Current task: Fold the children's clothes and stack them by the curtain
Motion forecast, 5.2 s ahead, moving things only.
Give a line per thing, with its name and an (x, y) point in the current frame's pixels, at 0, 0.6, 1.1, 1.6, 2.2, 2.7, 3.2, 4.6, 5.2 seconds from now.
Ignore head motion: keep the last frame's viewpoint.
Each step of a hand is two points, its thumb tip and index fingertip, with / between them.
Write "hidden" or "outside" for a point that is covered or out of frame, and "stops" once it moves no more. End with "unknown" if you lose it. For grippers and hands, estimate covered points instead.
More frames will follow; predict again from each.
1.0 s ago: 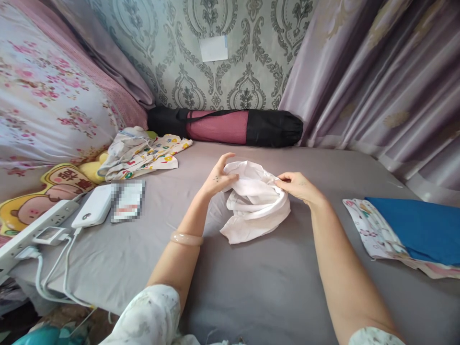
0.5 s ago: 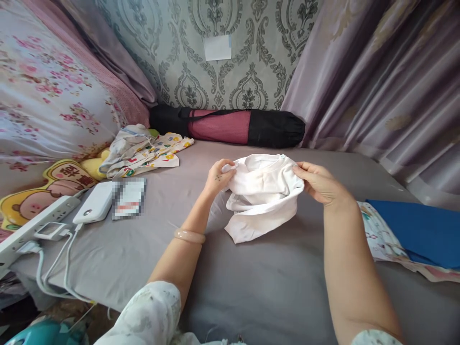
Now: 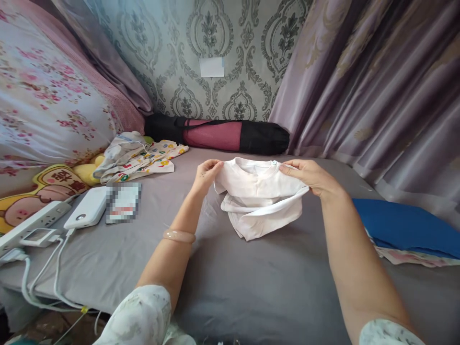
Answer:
pale pink long-sleeved child's shirt: (259, 195) (255, 194) (253, 169) (255, 149) (254, 141) (251, 178) (241, 220) (236, 211) (235, 208)
left hand: (224, 163)/(224, 166) (205, 139)/(201, 142) (201, 97)/(195, 99) (206, 104)/(202, 109) (205, 99)/(208, 103) (173, 95)/(177, 97) unknown
right hand: (278, 168)/(278, 170) (309, 157)/(307, 157) (319, 121)/(322, 128) (313, 109)/(305, 115) (309, 106)/(306, 115) (353, 117)/(342, 126) (271, 180)/(276, 187) (256, 173)/(257, 173) (257, 171)/(257, 169)

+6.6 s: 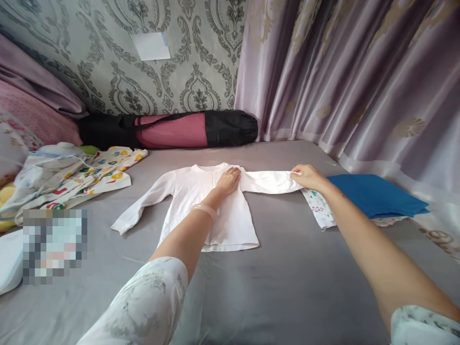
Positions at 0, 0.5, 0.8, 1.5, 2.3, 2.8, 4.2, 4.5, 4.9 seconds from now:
left hand: (239, 177)/(241, 172) (246, 179)/(242, 170) (250, 184)/(243, 171) (219, 177)/(218, 170) (221, 177)/(220, 170) (221, 178)/(220, 170) (129, 208)/(127, 208) (134, 211)/(128, 210) (133, 211)/(124, 215)
right hand: (291, 176)/(291, 175) (299, 180)/(296, 179) (277, 176)/(273, 179) (223, 176)/(222, 169) (234, 177)/(238, 169) (262, 182)/(264, 175) (212, 172)/(210, 167) (187, 178)/(188, 175) (182, 177)/(191, 169)

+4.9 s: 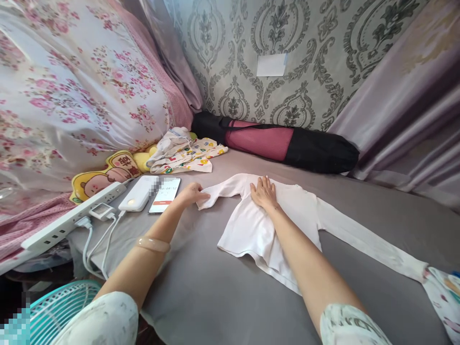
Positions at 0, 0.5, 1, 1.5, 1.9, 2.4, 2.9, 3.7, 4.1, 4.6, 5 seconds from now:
left hand: (210, 197)/(203, 196) (197, 173)/(196, 174) (207, 175)/(210, 171) (240, 186)/(237, 179) (213, 181)/(211, 174) (216, 178)/(212, 172) (218, 192)/(218, 192) (234, 241)/(225, 242) (227, 240)/(217, 234) (237, 228)/(226, 224) (248, 218)/(236, 213)
right hand: (252, 184)/(260, 178) (252, 184)/(258, 178) (252, 185)/(259, 178) (252, 184)/(258, 178) (252, 185)/(258, 178) (257, 183)/(260, 177) (323, 226)/(315, 225) (313, 287)/(333, 313) (323, 290)/(340, 306) (331, 275)/(338, 290) (328, 238)/(319, 231)

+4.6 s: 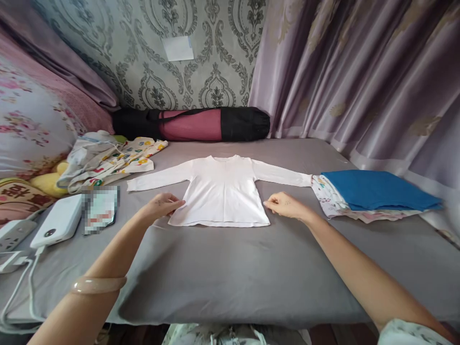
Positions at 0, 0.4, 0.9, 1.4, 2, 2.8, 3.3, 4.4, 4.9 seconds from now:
left hand: (189, 203)/(180, 206) (197, 192)/(187, 193) (192, 193)/(185, 194) (191, 181)/(188, 181) (238, 179)/(241, 175) (258, 174)/(254, 164) (260, 177)/(255, 161) (226, 161)/(222, 160) (217, 167)/(222, 160)
right hand: (264, 204)/(271, 211) (262, 183)/(257, 181) (262, 179)/(256, 180) (251, 187)/(251, 187) (291, 172)/(287, 169) (288, 164)/(289, 165) (282, 146)/(283, 149) (235, 170)/(232, 159) (260, 158)/(259, 152)

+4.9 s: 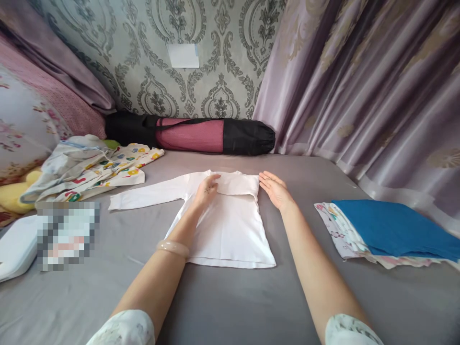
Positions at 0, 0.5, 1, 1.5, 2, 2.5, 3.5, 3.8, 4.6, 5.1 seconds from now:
left hand: (216, 186)/(221, 177) (208, 182)/(210, 175) (202, 186)/(207, 177) (201, 189)/(206, 183) (203, 187)/(203, 184) (214, 189)/(212, 181) (214, 191)/(210, 183) (207, 185)/(201, 178) (132, 188)/(130, 187) (124, 196)/(111, 196)
right hand: (264, 179)/(263, 172) (256, 185)/(255, 176) (233, 185)/(239, 176) (234, 186)/(241, 178) (243, 186)/(253, 179) (217, 188)/(214, 180) (240, 187)/(249, 180) (228, 181)/(236, 173) (223, 177)/(237, 171) (222, 177)/(233, 169)

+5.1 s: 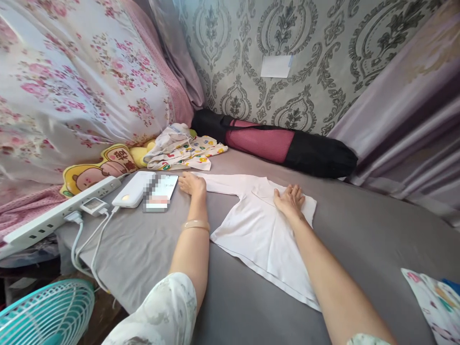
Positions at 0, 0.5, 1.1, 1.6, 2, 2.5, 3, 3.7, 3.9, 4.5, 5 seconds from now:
left hand: (196, 178)/(187, 175) (200, 163)/(198, 163) (221, 152)/(217, 153) (268, 170)/(268, 171) (290, 189)/(292, 190) (262, 183)/(265, 178) (251, 193)/(255, 181) (269, 198)/(273, 189) (269, 197)/(268, 189) (266, 194)/(256, 182) (273, 193)/(268, 183)
right hand: (278, 189)/(292, 185) (243, 189)/(244, 185) (236, 185)/(244, 176) (286, 189)/(276, 191) (302, 187)/(283, 191) (290, 197)/(291, 191) (299, 200)/(298, 197) (274, 202)/(271, 190) (273, 203)/(271, 192) (290, 204)/(301, 199) (289, 197)/(293, 191)

